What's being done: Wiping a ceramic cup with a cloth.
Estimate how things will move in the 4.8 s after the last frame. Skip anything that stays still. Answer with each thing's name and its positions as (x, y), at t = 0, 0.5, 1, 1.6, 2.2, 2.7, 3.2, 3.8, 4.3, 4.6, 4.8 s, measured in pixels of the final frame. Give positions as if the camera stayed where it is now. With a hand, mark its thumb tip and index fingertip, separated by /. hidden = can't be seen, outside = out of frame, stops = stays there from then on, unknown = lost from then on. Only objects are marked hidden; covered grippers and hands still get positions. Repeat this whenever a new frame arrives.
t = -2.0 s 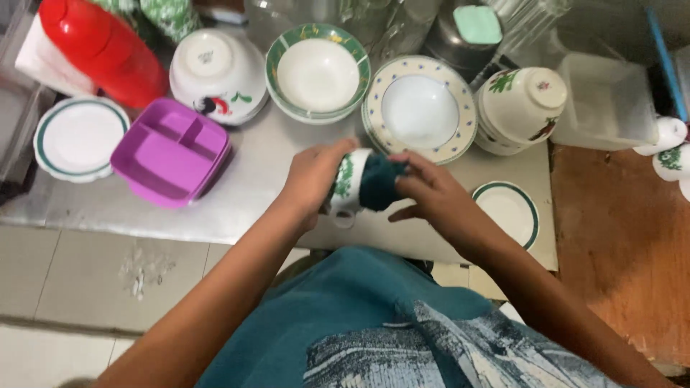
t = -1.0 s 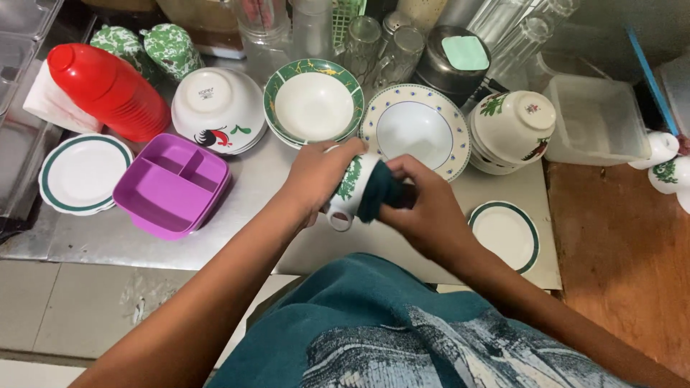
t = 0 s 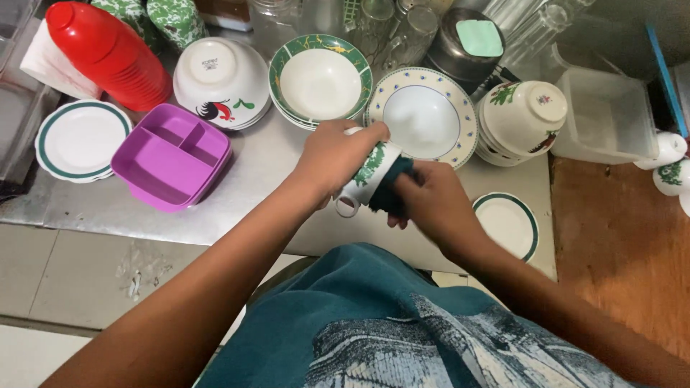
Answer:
white ceramic cup with green pattern: (367, 170) (353, 173) (351, 176) (347, 164) (351, 171) (338, 179) (353, 152) (357, 146) (351, 149) (333, 145) (321, 145)
dark teal cloth: (392, 185) (384, 175) (384, 183) (381, 160) (379, 180) (373, 180) (385, 171) (386, 176) (390, 171) (414, 166) (418, 153)
left hand: (380, 129)/(375, 148) (360, 130)/(362, 153) (362, 136)/(363, 158) (349, 122)/(357, 145) (359, 134)/(360, 154) (342, 139)/(350, 164) (350, 175)/(354, 127) (347, 180)/(349, 124) (344, 185)/(344, 124) (329, 176)/(325, 124) (315, 173)/(308, 123)
right hand: (391, 182)/(386, 182) (402, 168)/(409, 155) (373, 203)/(379, 171) (383, 162)/(389, 145) (383, 160)/(377, 175) (368, 201)/(366, 163) (385, 174)/(374, 162) (389, 169)/(376, 162) (397, 159)/(386, 166) (450, 144)/(417, 155) (467, 141)/(428, 135)

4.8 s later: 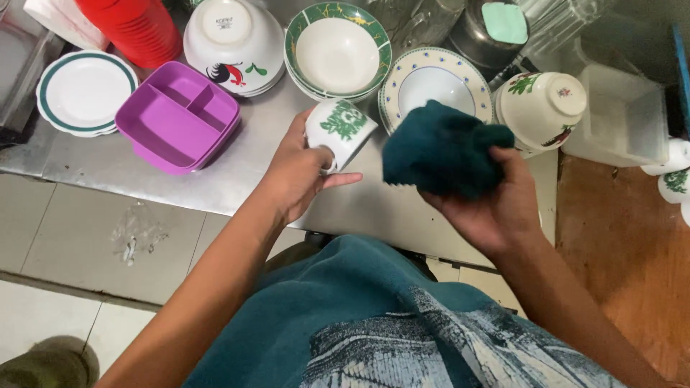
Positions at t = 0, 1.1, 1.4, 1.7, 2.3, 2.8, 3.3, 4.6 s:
white ceramic cup with green pattern: (340, 131) (355, 124) (359, 129) (362, 125) (372, 146) (370, 122) (368, 144) (377, 131)
dark teal cloth: (442, 151) (398, 142) (392, 137) (397, 125) (405, 145) (398, 142) (409, 140) (421, 138)
left hand: (332, 161)/(328, 107) (324, 116)/(331, 111) (336, 113)/(339, 107) (342, 121)/(348, 107) (358, 112)/(364, 108) (357, 81)/(345, 71) (383, 93)/(370, 126) (393, 65)/(377, 110)
right hand: (498, 143)/(454, 133) (402, 147)/(411, 107) (371, 138)/(395, 89) (376, 135)/(400, 99) (405, 118)/(404, 103) (405, 125)/(394, 106) (413, 121)/(397, 100) (434, 96)/(402, 97)

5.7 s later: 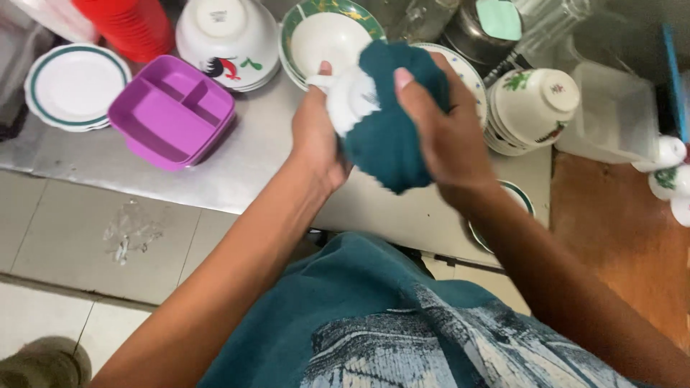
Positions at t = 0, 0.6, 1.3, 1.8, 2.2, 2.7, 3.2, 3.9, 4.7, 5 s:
white ceramic cup with green pattern: (355, 103) (356, 116) (358, 109) (375, 101) (375, 109) (363, 131) (365, 130) (364, 119) (408, 126) (417, 114)
dark teal cloth: (392, 121) (407, 129) (392, 127) (419, 117) (413, 127) (410, 145) (409, 146) (420, 144) (438, 158) (449, 163)
left hand: (324, 61)/(363, 65) (322, 74)/(345, 83) (350, 81)/(369, 95) (355, 66)/(376, 99) (352, 57)/(377, 86) (340, 92)/(368, 101) (343, 90)/(370, 96) (354, 72)/(379, 80) (429, 36)/(414, 98) (428, 19)/(411, 95)
right hand: (398, 76)/(390, 63) (392, 116)/(411, 82) (381, 105)/(421, 67) (410, 76)/(414, 65) (415, 74)/(420, 86) (397, 111)/(402, 94) (419, 91)/(409, 91) (423, 95)/(424, 72) (458, 81)/(430, 80) (421, 137)/(428, 76)

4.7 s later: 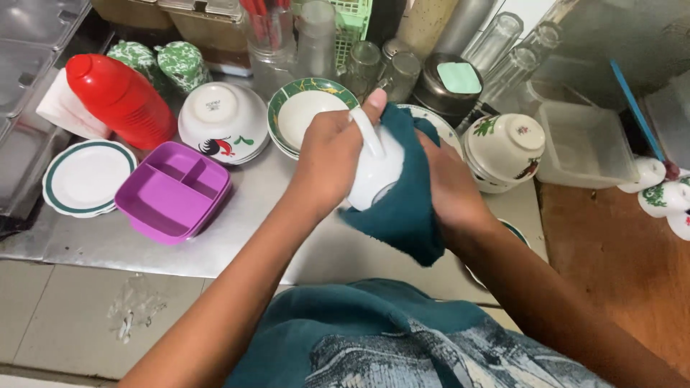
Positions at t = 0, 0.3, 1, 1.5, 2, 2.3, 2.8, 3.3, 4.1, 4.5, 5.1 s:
white ceramic cup with green pattern: (375, 167) (379, 157) (356, 145) (356, 140) (380, 137) (394, 145) (397, 127) (300, 212) (242, 199) (236, 189) (263, 157)
dark teal cloth: (408, 192) (412, 195) (383, 172) (383, 185) (414, 190) (431, 190) (425, 188) (359, 212) (266, 209) (259, 201) (299, 196)
left hand: (378, 96)/(378, 144) (374, 85)/(374, 142) (321, 101)/(367, 113) (319, 103)/(353, 110) (348, 102)/(378, 124) (351, 120)/(377, 141) (294, 133)/(312, 122) (255, 157)/(290, 183) (226, 172)/(257, 165) (231, 170)/(262, 154) (236, 162)/(271, 141)
right hand: (412, 127)/(391, 128) (384, 176)/(385, 126) (405, 99)/(383, 102) (409, 96)/(370, 102) (426, 128)/(395, 133) (421, 153)/(391, 149) (387, 185)/(370, 161) (296, 218)/(281, 148) (241, 154)/(247, 137) (246, 180)/(258, 131) (279, 130)/(267, 134)

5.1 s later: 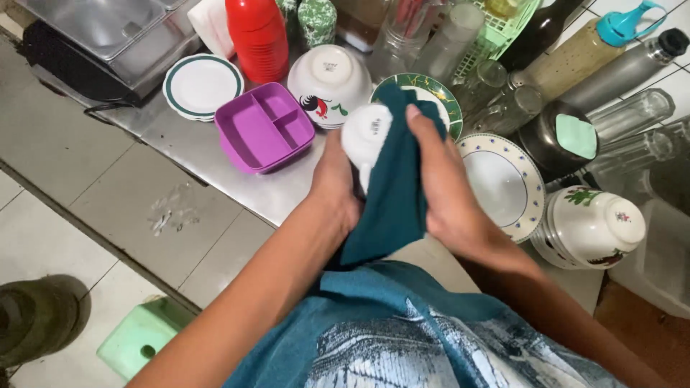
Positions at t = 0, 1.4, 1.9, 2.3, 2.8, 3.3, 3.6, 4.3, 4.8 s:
white ceramic cup with green pattern: (368, 137) (377, 133) (403, 137) (419, 145) (430, 199) (440, 164) (449, 186) (447, 195) (427, 174)
dark teal cloth: (395, 181) (415, 208) (425, 232) (441, 217) (483, 239) (475, 202) (467, 244) (490, 210) (465, 198)
left hand: (344, 132)/(380, 125) (351, 102)/(381, 106) (376, 89)/(395, 99) (392, 110)/(418, 119) (458, 188)/(434, 181) (461, 140)/(453, 148) (479, 167)/(463, 174) (469, 157)/(468, 175) (434, 134)/(446, 160)
right hand: (409, 117)/(389, 117) (426, 165)/(422, 157) (435, 177)/(408, 173) (457, 183)/(437, 185) (490, 205)/(485, 197) (490, 170)/(478, 160) (458, 208)/(450, 195) (469, 229)/(466, 186) (430, 240)/(462, 163)

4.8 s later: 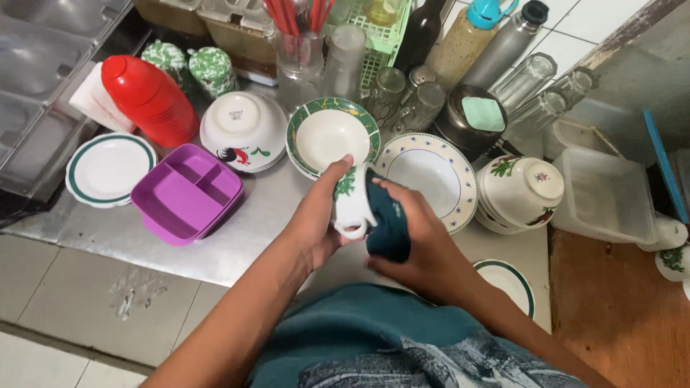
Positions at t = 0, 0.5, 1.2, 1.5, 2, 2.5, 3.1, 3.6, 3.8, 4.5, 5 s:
white ceramic cup with green pattern: (353, 198) (366, 209) (374, 202) (381, 208) (367, 195) (369, 204) (363, 207) (362, 202) (358, 200) (361, 207) (358, 212)
dark teal cloth: (387, 220) (409, 217) (392, 242) (396, 260) (408, 210) (402, 220) (393, 231) (388, 224) (388, 222) (390, 225) (380, 239)
left hand: (345, 160)/(369, 178) (373, 168)/(385, 193) (390, 170)/(382, 177) (400, 182)/(387, 191) (374, 152)/(384, 170) (385, 163)/(399, 185) (378, 165)/(395, 191) (371, 165)/(373, 176) (366, 163)/(373, 183) (382, 174)/(384, 194) (372, 174)/(376, 209)
right hand: (366, 270)/(374, 187) (391, 224)/(393, 190) (379, 222)/(375, 218) (387, 212)/(380, 219) (409, 223)/(407, 205) (376, 218)/(381, 177) (390, 228)/(381, 178) (386, 214)/(404, 199) (392, 238)/(384, 192) (392, 211)/(380, 234) (385, 239)/(382, 210)

